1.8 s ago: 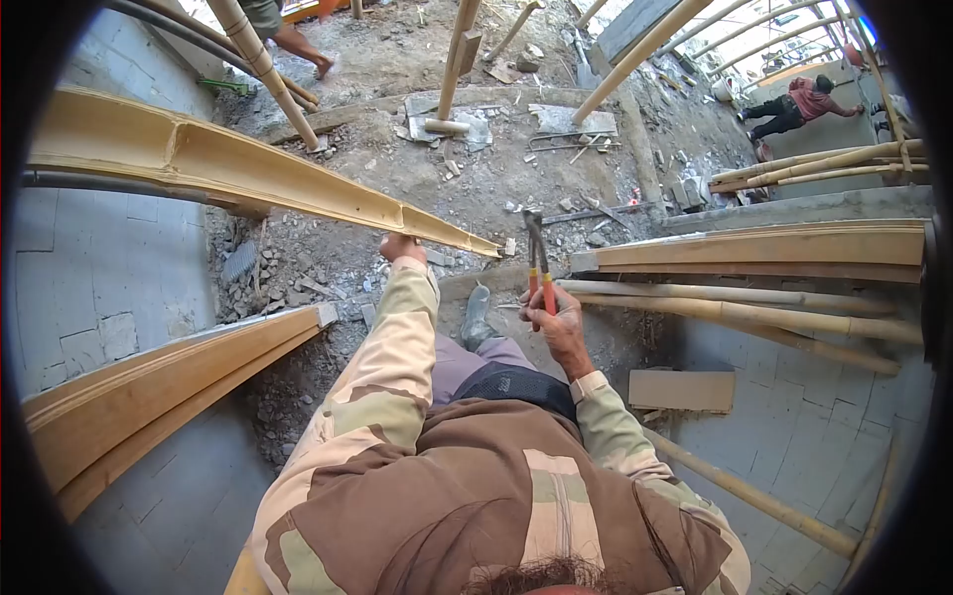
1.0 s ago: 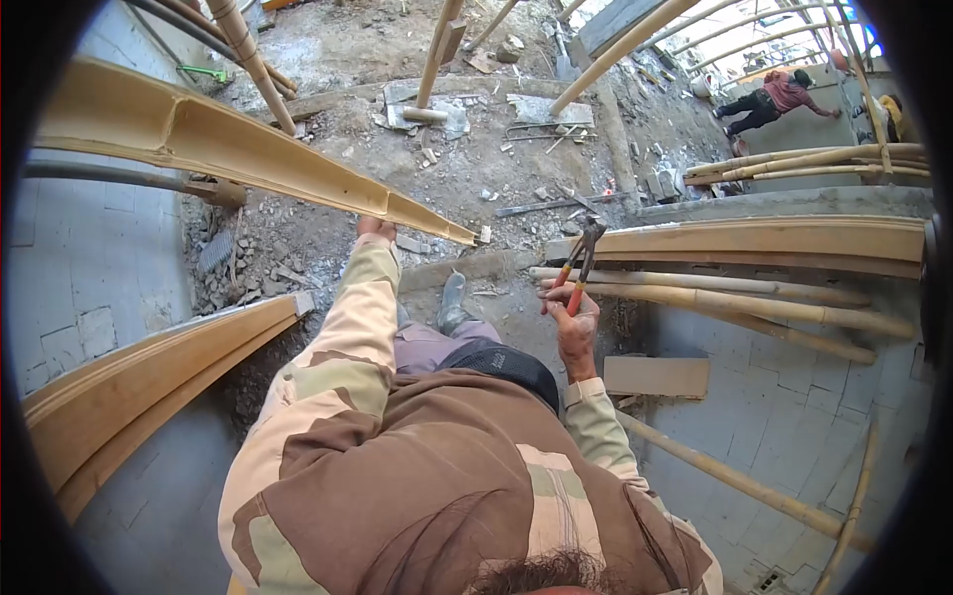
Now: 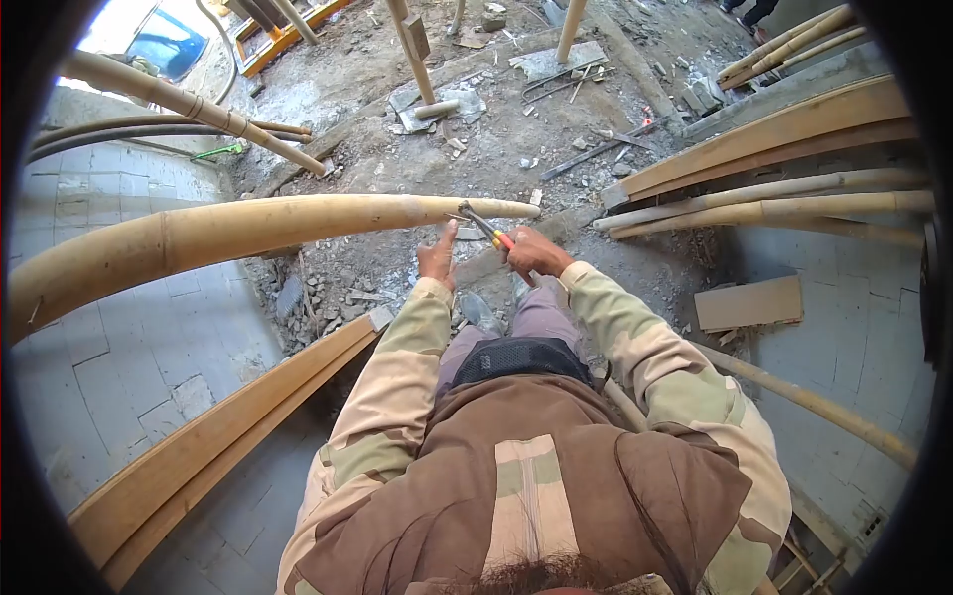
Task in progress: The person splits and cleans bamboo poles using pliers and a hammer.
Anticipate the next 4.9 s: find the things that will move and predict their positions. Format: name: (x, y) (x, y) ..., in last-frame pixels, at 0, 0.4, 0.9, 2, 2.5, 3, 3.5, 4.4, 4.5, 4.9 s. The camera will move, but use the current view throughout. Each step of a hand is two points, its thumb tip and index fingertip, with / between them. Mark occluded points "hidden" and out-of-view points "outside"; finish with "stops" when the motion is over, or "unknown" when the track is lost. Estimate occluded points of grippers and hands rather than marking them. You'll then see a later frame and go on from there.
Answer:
split bamboo pole: (298, 220) (300, 224) (296, 236) (253, 236) (329, 219) (361, 227) (361, 227) (423, 240) (425, 237) (442, 237)
red-handled pliers: (496, 237) (484, 209) (481, 204) (558, 198) (594, 200) (576, 254) (578, 213) (577, 196) (575, 199) (560, 203)
left hand: (454, 222)/(448, 231) (415, 191)/(410, 200) (417, 193)/(413, 199) (405, 190)/(418, 212) (522, 168)/(548, 168) (514, 222)/(531, 219) (484, 250)/(470, 261) (413, 193)/(402, 232) (431, 196)/(401, 207) (413, 200)/(381, 212)
right hand: (507, 255)/(506, 256) (518, 217)/(515, 219) (503, 210)/(505, 212) (583, 226)/(574, 227) (614, 226)/(608, 212) (600, 266)/(597, 267) (600, 224)/(603, 232) (588, 207)/(589, 213) (581, 209)/(582, 213) (554, 211)/(558, 215)

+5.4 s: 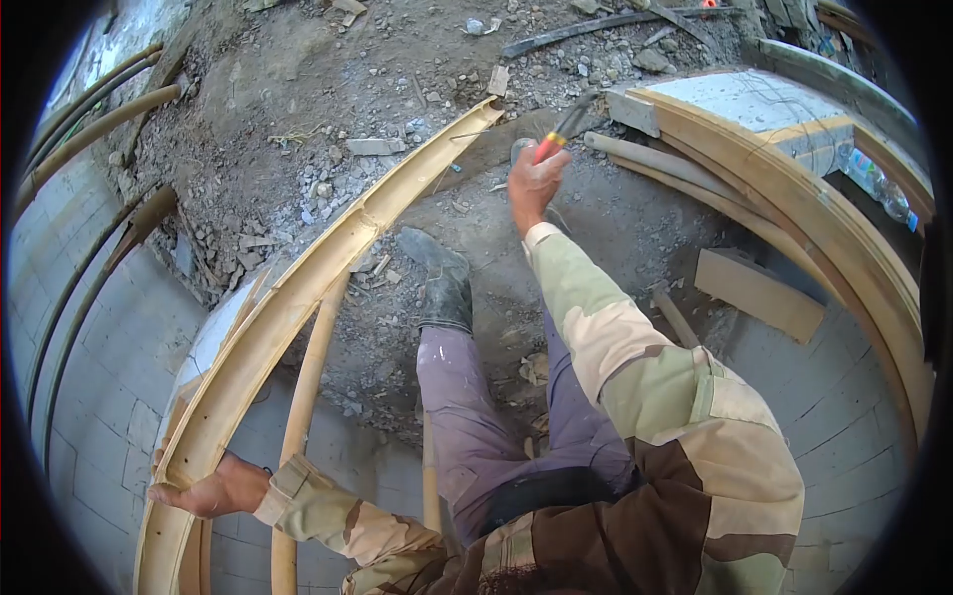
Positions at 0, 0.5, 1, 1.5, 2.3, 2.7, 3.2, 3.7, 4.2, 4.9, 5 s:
split bamboo pole: (290, 297) (287, 289) (283, 287) (281, 289) (276, 283) (254, 287) (254, 236) (248, 231) (254, 187) (263, 193) (262, 192)
red-handled pliers: (555, 138) (487, 158) (482, 156) (485, 144) (467, 168) (587, 186) (538, 159) (523, 179) (531, 188) (475, 159) (492, 160)
left hand: (153, 493)/(153, 449) (156, 494)/(156, 446) (157, 490)/(161, 451) (153, 488)/(163, 452) (149, 477)/(163, 457) (146, 486)/(167, 459) (137, 468)/(127, 440) (171, 517)/(142, 463) (130, 474)/(102, 442) (146, 494)/(115, 452) (144, 496)/(113, 453)
right hand: (529, 142)/(546, 153) (473, 172)/(493, 169) (471, 170)/(487, 175) (469, 158)/(486, 159) (454, 192)/(476, 186) (546, 192)/(567, 192) (513, 181)/(534, 170) (501, 203)/(517, 189) (505, 207)/(522, 196) (474, 183)/(488, 168) (484, 184)/(500, 169)

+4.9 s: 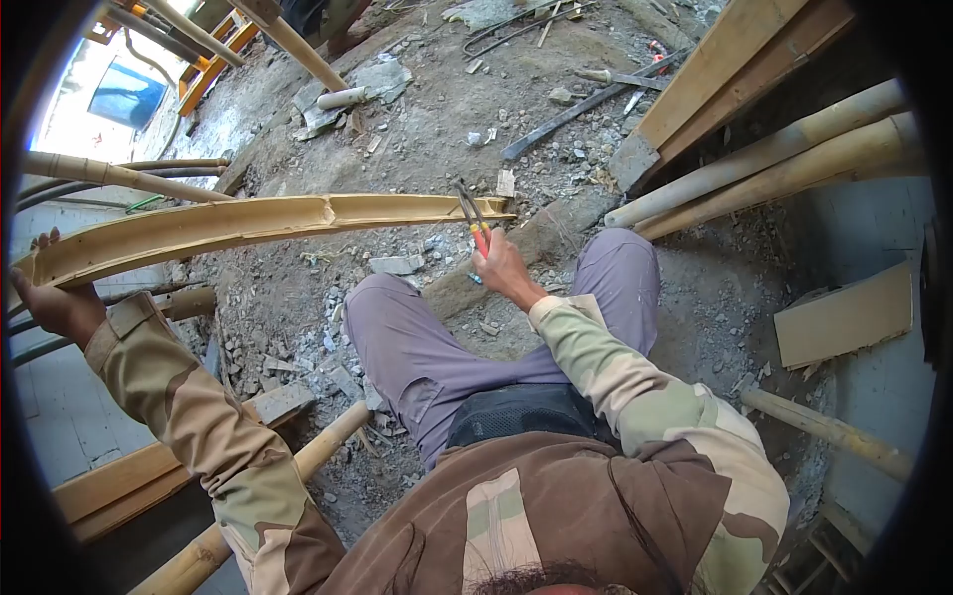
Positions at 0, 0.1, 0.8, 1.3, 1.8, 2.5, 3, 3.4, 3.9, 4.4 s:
split bamboo pole: (261, 220) (259, 218) (264, 218) (265, 217) (267, 215) (264, 217) (265, 215) (257, 193) (265, 176) (261, 175)
red-handled pliers: (475, 222) (486, 204) (479, 225) (526, 192) (540, 164) (501, 202) (480, 226) (509, 244) (491, 235) (485, 234)
right hand: (478, 250)/(493, 234) (482, 233)/(499, 218) (478, 248)/(497, 234) (506, 219)/(522, 213) (546, 193)/(548, 184) (513, 220)/(515, 221) (498, 233)/(502, 234) (504, 265)/(503, 267) (506, 259)/(496, 230) (497, 253)/(512, 244)

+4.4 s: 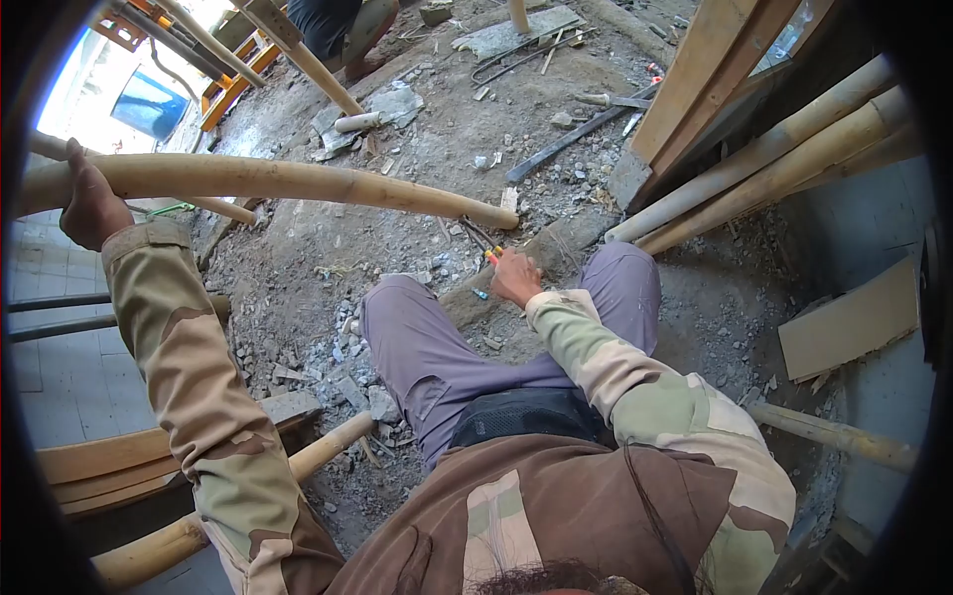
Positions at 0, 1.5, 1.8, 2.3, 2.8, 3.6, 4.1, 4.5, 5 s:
split bamboo pole: (283, 178) (291, 180) (248, 177) (214, 175) (217, 169) (201, 153) (208, 150) (204, 155) (282, 165)
red-handled pliers: (487, 247) (478, 237) (479, 235) (493, 234) (485, 235) (492, 235) (483, 233) (508, 239) (459, 274)
left hand: (81, 137)/(91, 184) (98, 120)/(94, 148) (91, 123)/(84, 178) (89, 119)/(78, 176) (87, 121)/(76, 178) (83, 127)/(76, 173) (82, 124)/(72, 172) (84, 122)/(74, 173) (98, 121)/(87, 182)
right hand: (498, 264)/(512, 257) (490, 257)/(494, 249) (493, 256)/(497, 253) (507, 247)/(503, 239) (502, 256)/(502, 252) (507, 254)/(506, 247) (493, 256)/(499, 251) (522, 248)/(523, 242) (474, 288)/(469, 279)

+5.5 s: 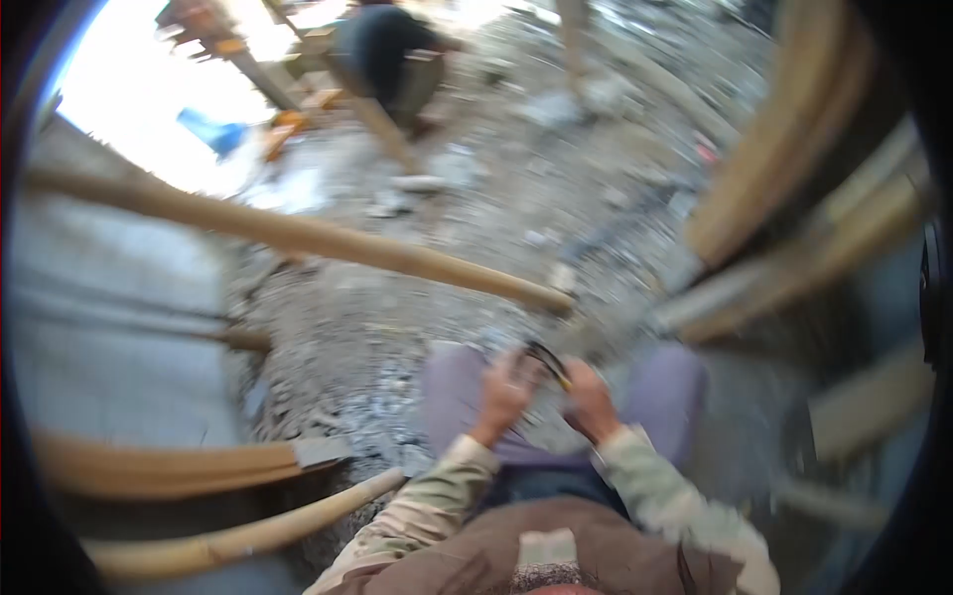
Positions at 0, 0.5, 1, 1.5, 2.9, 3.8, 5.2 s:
split bamboo pole: (320, 238) (320, 238) (320, 238) (320, 238) (163, 120) (173, 94) (151, 96)
red-handled pliers: (552, 367) (494, 398) (537, 390) outside hidden hidden hidden
left hand: (538, 365)/(529, 354) (401, 356)/(412, 354) (71, 303)/(66, 286) unknown
right hand: (570, 388)/(562, 366) (496, 422)/(491, 417) (527, 406)/(526, 380) outside/(501, 582) unknown

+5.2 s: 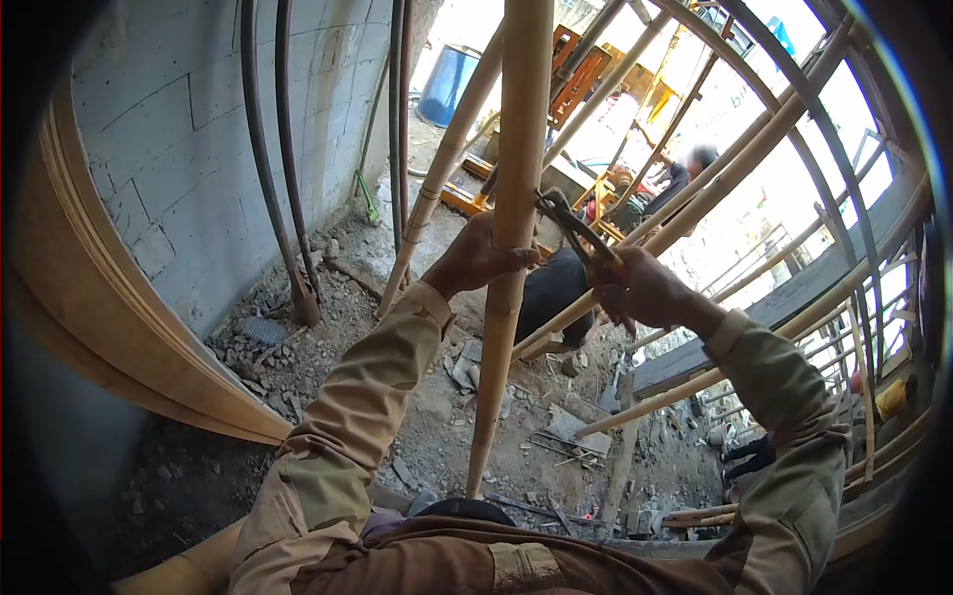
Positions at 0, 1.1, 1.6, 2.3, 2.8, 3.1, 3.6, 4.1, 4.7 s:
split bamboo pole: (512, 238) (441, 361) stops
red-handled pliers: (581, 238) (535, 541) outside outside outside outside outside outside outside
left hand: (538, 257)/(532, 244) (550, 507)/(560, 511) (574, 588)/(570, 592) outside (593, 576)/(592, 570) (605, 556)/(606, 553) (600, 561)/(600, 557) (598, 563)/(599, 558) outside
right hand: (599, 293)/(603, 290) (528, 560)/(537, 555) outside outside outside outside outside outside outside

